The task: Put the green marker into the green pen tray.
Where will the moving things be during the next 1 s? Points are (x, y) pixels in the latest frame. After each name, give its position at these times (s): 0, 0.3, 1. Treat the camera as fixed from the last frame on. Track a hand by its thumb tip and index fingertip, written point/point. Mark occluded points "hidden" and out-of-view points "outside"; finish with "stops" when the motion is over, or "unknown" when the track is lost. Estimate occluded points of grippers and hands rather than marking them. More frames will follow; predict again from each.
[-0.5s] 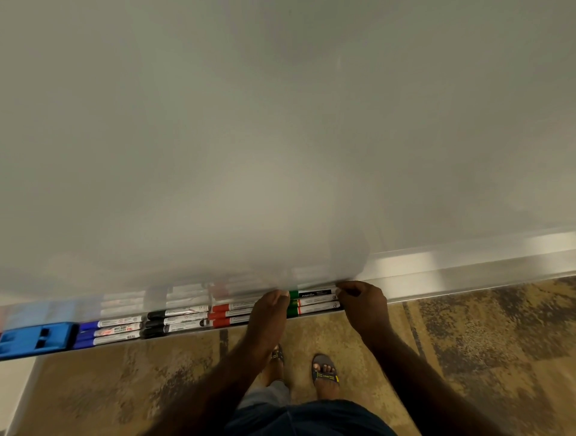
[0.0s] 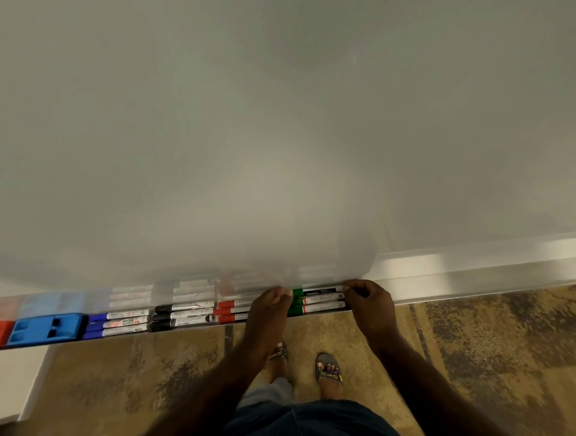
left hand: (289, 291)/(298, 296) (239, 295)/(246, 294) (213, 305)/(222, 304)
right hand: (346, 289)/(345, 285) (345, 287)/(344, 285) (266, 318)/(269, 298)

